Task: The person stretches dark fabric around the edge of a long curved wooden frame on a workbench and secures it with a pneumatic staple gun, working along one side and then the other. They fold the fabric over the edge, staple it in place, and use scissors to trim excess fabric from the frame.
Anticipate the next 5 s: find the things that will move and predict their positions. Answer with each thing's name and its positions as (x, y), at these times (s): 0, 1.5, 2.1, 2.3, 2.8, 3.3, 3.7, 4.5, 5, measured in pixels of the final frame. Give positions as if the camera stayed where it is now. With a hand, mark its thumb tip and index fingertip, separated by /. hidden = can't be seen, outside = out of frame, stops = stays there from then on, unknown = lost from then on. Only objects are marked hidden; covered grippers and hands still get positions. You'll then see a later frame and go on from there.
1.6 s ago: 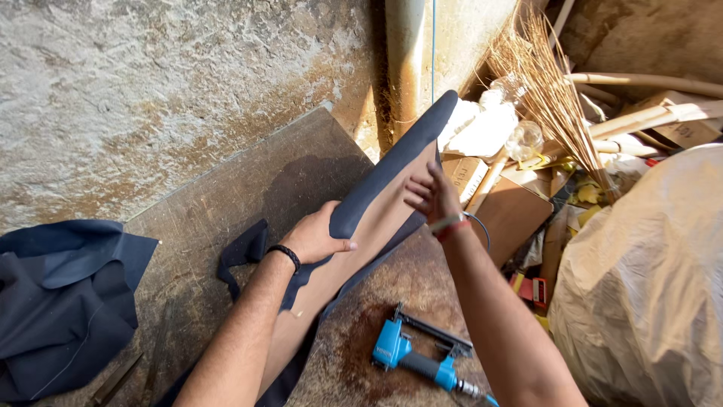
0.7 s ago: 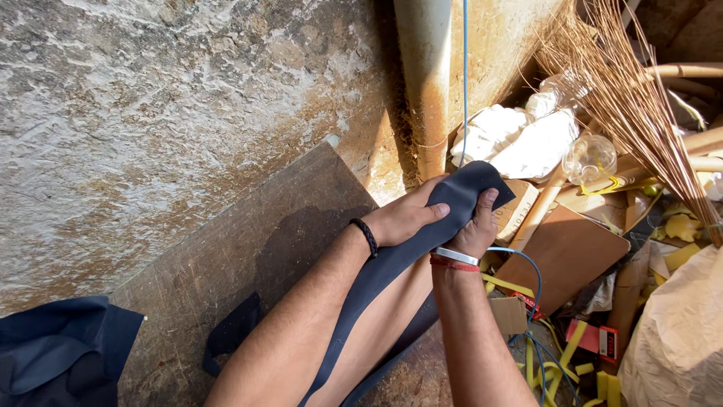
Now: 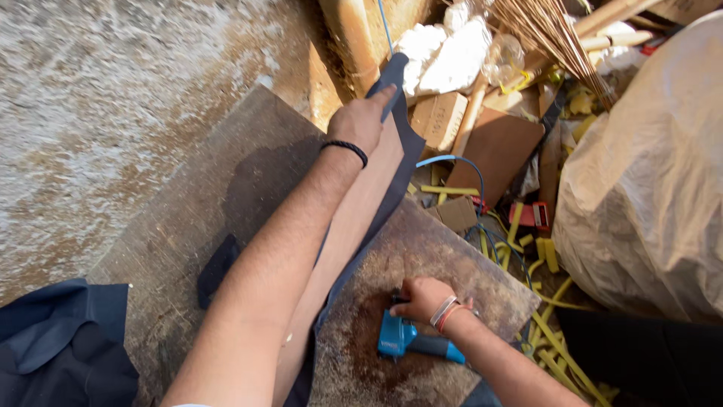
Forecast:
long wooden frame wrapped in dark fabric: (311, 300) (311, 301) (256, 405) outside (326, 318) (323, 330) (309, 323) (293, 360) (295, 353)
blue pneumatic staple gun: (418, 336) (423, 198) (428, 282) (428, 282) (428, 282) (428, 282) (428, 282) (423, 275) (363, 285)
left hand: (379, 123)/(391, 86) (379, 166)/(379, 92) outside outside (314, 386)/(277, 346) (358, 262)/(353, 207) (303, 276)/(321, 246) (312, 271)/(296, 217) (312, 271)/(295, 221)
right hand: (392, 313)/(407, 296) (407, 213)/(414, 203) (369, 311)/(366, 291) (331, 348)/(326, 321) (363, 229)/(341, 236) (362, 237)/(351, 233) (359, 236)/(345, 237) (414, 281)/(419, 239) (362, 274)/(368, 262)

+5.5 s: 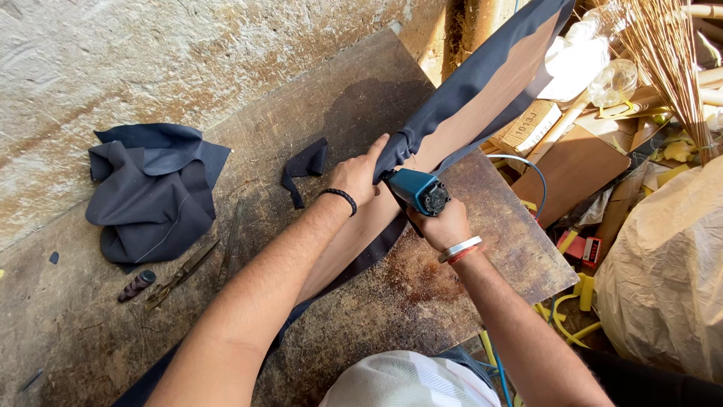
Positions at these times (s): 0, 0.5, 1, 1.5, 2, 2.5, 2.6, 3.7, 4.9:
long wooden frame wrapped in dark fabric: (339, 246) (333, 247) (322, 263) (353, 244) (341, 255) (329, 246) (333, 241) (333, 244) (350, 254)
blue pneumatic staple gun: (416, 198) (431, 228) (449, 256) (449, 256) (449, 256) (448, 254) (449, 252) (378, 222) (427, 274)
left hand: (376, 193)/(383, 133) (308, 273)/(302, 227) (285, 307)/(280, 274) (323, 247)/(348, 215) (393, 193)/(390, 157) (349, 204)/(354, 152) (348, 203)/(352, 151) (338, 212)/(350, 152) (310, 298)/(321, 254)
right hand: (412, 212)/(418, 209) (427, 242)/(442, 225) (389, 189)/(368, 205) (419, 179)/(403, 183) (404, 182)/(390, 184) (413, 269)/(444, 249) (435, 265)/(451, 228) (376, 232)/(384, 220) (386, 229)/(373, 229)

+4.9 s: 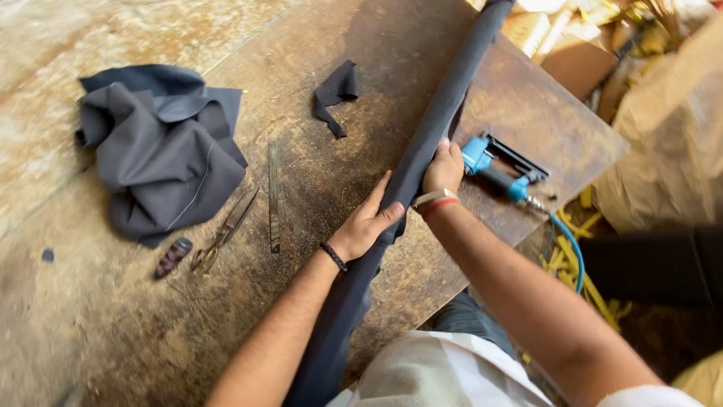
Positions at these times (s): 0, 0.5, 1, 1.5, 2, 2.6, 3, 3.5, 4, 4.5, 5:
long wooden frame wrapped in dark fabric: (418, 164) (422, 149) (410, 145) (405, 139) (401, 140) (405, 135) (406, 135) (411, 133) (401, 142) (429, 113) (452, 114)
blue pneumatic staple gun: (499, 166) (499, 166) (499, 166) (494, 165) (458, 137) (429, 165) (422, 189) (399, 216) (409, 213) (487, 207) (487, 207)
left hand: (398, 208)/(386, 172) (441, 144)/(429, 103) (396, 167)/(385, 122) (377, 160)/(376, 98) (376, 162)/(374, 103) (366, 169)/(370, 100) (355, 210)/(347, 153) (357, 220)/(344, 147) (334, 268)/(320, 208) (388, 192)/(376, 159) (389, 219)/(398, 192)
right hand: (447, 133)/(431, 138) (441, 136)/(426, 141) (417, 130)/(407, 142) (467, 184)/(483, 155) (439, 155)/(441, 139) (417, 178)/(420, 166) (410, 202)/(415, 192) (391, 228)/(406, 223) (403, 230)/(418, 226) (409, 188)/(406, 189) (458, 161)/(441, 167)

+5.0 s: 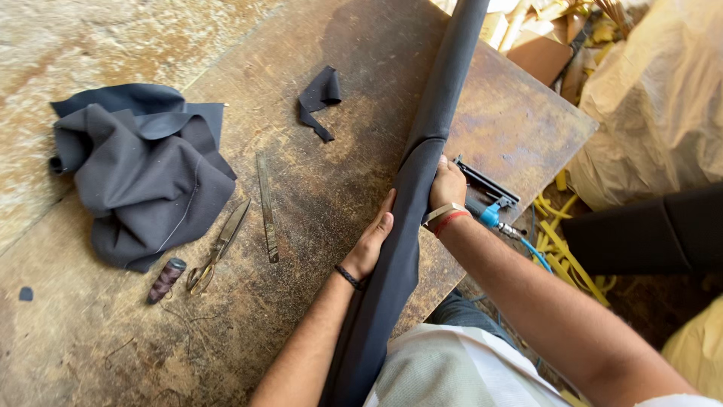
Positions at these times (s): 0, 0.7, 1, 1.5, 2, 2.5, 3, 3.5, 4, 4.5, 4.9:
long wooden frame wrapped in dark fabric: (435, 107) (424, 96) (412, 109) (407, 106) (404, 101) (410, 112) (427, 118) (426, 138) (433, 123) (410, 112) (410, 119)
blue pneumatic staple gun: (480, 192) (480, 192) (480, 192) (446, 176) (422, 169) (415, 200) (468, 193) (468, 193) (468, 193) (468, 193) (425, 203)
left hand: (386, 213)/(390, 188) (411, 175)/(388, 130) (371, 192)/(357, 132) (364, 193)/(352, 133) (358, 194)/(350, 135) (381, 227)/(358, 141) (381, 277)/(350, 223) (366, 294)/(366, 253) (444, 200)/(433, 150) (354, 244)/(341, 186) (352, 242)/(340, 186)
right hand: (444, 153)/(428, 161) (420, 147)/(404, 154) (399, 188)/(411, 187) (437, 189)/(441, 169) (421, 189)/(423, 178) (412, 218)/(420, 209) (415, 215)/(415, 203) (422, 205)/(406, 208) (414, 213)/(401, 215) (404, 211)/(420, 186) (425, 213)/(435, 186)

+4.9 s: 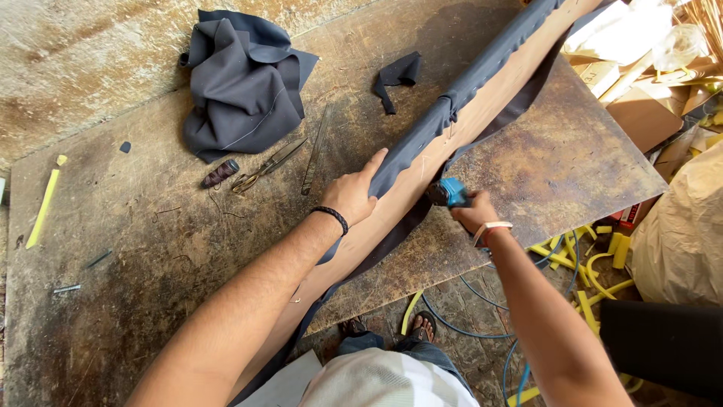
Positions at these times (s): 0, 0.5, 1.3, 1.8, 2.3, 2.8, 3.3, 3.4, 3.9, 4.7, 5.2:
long wooden frame wrapped in dark fabric: (465, 107) (465, 113) (461, 119) (455, 133) (426, 180) (417, 157) (423, 154) (429, 144) (438, 131) (437, 140) (437, 146)
blue pneumatic staple gun: (454, 198) (440, 196) (432, 212) (478, 224) (478, 224) (478, 224) (478, 224) (478, 224) (478, 224) (448, 225) (394, 245)
left hand: (373, 199)/(382, 146) (372, 200)/(382, 146) (358, 225)/(359, 162) (334, 285)/(329, 232) (335, 294)/(352, 245) (322, 262)/(347, 228) (362, 236)/(373, 195) (382, 226)/(392, 183) (353, 234)/(362, 184) (335, 239)/(342, 184) (336, 236)/(340, 181)
right hand: (451, 210)/(471, 191) (428, 209)/(433, 208) (422, 228)/(432, 224) (386, 227)/(365, 246) (408, 245)/(394, 250) (405, 212)/(399, 217) (402, 224)/(392, 226) (395, 224)/(387, 223) (376, 212)/(368, 223) (440, 240)/(448, 223) (390, 256)/(392, 237)

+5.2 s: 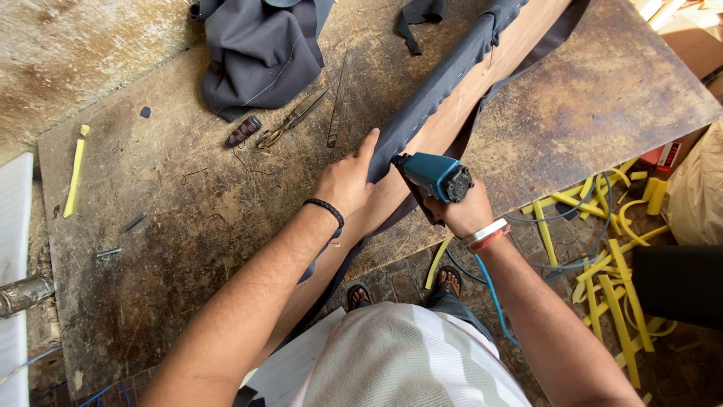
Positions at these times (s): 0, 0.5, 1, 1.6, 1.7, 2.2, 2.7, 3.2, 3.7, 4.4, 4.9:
long wooden frame wrapped in dark fabric: (474, 79) (461, 102) (442, 118) (437, 131) (437, 131) (447, 114) (510, 50) outside (469, 78) (396, 142) (361, 140)
blue pneumatic staple gun: (433, 184) (412, 209) (379, 241) (367, 264) (369, 258) (410, 223) (423, 217) (473, 157) (511, 171) stops
left hand: (368, 185)/(370, 126) (366, 207)/(362, 140) (332, 231)/(341, 164) (316, 257)/(328, 187) (315, 256)/(328, 187) (314, 255)/(322, 194) (343, 249)/(333, 205) (394, 142)/(387, 113) (297, 245)/(273, 221) (217, 306)/(209, 306) (228, 248)/(217, 233)
right hand: (426, 200)/(427, 181) (403, 224)/(408, 213) (381, 252)/(396, 252) (366, 277)/(372, 263) (370, 273)/(380, 267) (404, 231)/(409, 216) (412, 225)/(418, 219) (462, 181)/(476, 152) (436, 183)/(445, 164) (273, 279)/(266, 272) (296, 296)/(318, 269)

